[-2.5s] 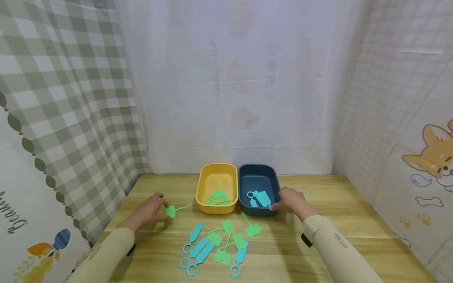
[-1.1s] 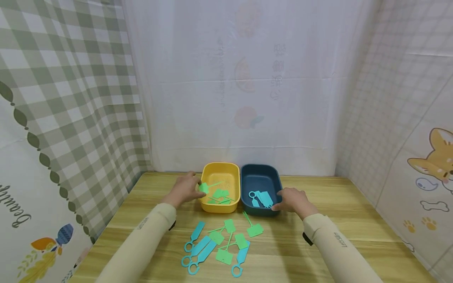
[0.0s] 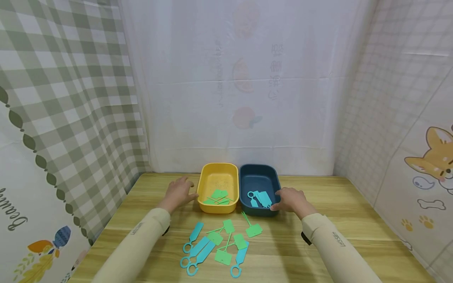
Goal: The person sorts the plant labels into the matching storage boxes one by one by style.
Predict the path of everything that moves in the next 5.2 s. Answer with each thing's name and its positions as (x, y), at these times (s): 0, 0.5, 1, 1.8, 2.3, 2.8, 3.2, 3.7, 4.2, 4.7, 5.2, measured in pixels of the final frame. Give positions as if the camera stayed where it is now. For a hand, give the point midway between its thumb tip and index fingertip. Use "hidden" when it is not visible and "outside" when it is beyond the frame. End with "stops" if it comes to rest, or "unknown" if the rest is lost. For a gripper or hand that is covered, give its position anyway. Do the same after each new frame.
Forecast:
blue ring-ended plant label: (195, 233) (195, 233) (195, 233) (197, 229) (192, 227) (189, 224) (185, 211) (180, 201) (185, 193) (199, 189) (214, 187)
left hand: (199, 192) (192, 200) (194, 214) (199, 234) (192, 233) (188, 228) (183, 216) (180, 206) (185, 197) (199, 194) (215, 192)

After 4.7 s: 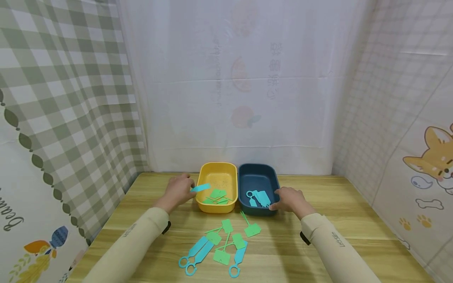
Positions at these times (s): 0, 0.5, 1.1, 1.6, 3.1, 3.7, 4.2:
blue ring-ended plant label: (197, 189) (213, 187) (238, 190) (250, 194) (260, 199) stops
left hand: (198, 193) (213, 192) (238, 195) (250, 196) (242, 197) (226, 204) (210, 215)

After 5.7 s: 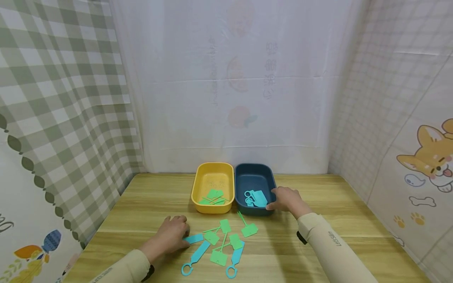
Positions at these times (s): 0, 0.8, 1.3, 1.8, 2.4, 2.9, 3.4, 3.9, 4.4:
blue ring-ended plant label: (191, 240) (191, 234) (198, 223) (208, 212) (221, 203) (236, 195) (249, 194) (258, 197) (257, 199)
left hand: (191, 245) (190, 238) (197, 228) (207, 217) (219, 207) (233, 200) (248, 196) (257, 199) (252, 196)

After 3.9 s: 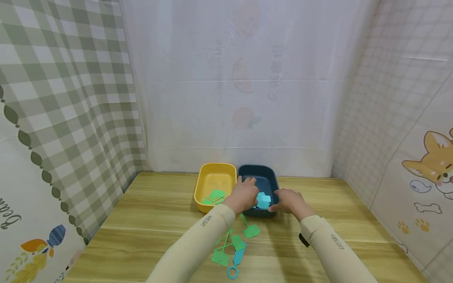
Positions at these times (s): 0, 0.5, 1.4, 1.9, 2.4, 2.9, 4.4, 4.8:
left hand: (260, 200) (255, 198) (237, 205) (229, 214) (220, 226) (212, 236) (208, 233) (208, 232)

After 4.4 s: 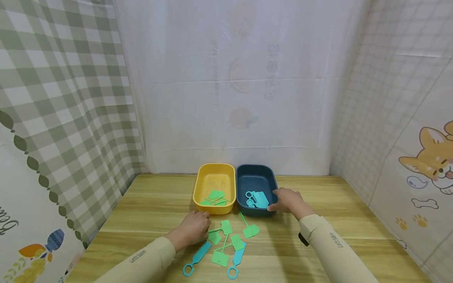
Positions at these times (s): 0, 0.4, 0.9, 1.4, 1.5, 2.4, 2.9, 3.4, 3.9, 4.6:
green T-shaped plant label: (226, 227) (227, 228) (228, 225) (229, 216) (228, 211) (221, 186) (222, 196) stops
left hand: (207, 234) (207, 233) (208, 234) (208, 224) (208, 220) (205, 198) (209, 197) (209, 198) (211, 202) (212, 212)

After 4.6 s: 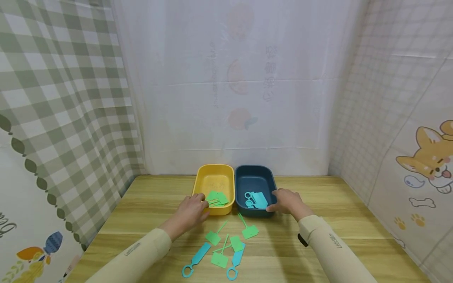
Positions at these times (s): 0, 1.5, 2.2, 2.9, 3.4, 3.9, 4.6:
blue ring-ended plant label: (199, 255) (198, 236) (195, 235) (205, 225) (214, 216) (223, 205) (234, 194)
left hand: (211, 213) (198, 242) (191, 240) (203, 230) (212, 222) (221, 209) (232, 200)

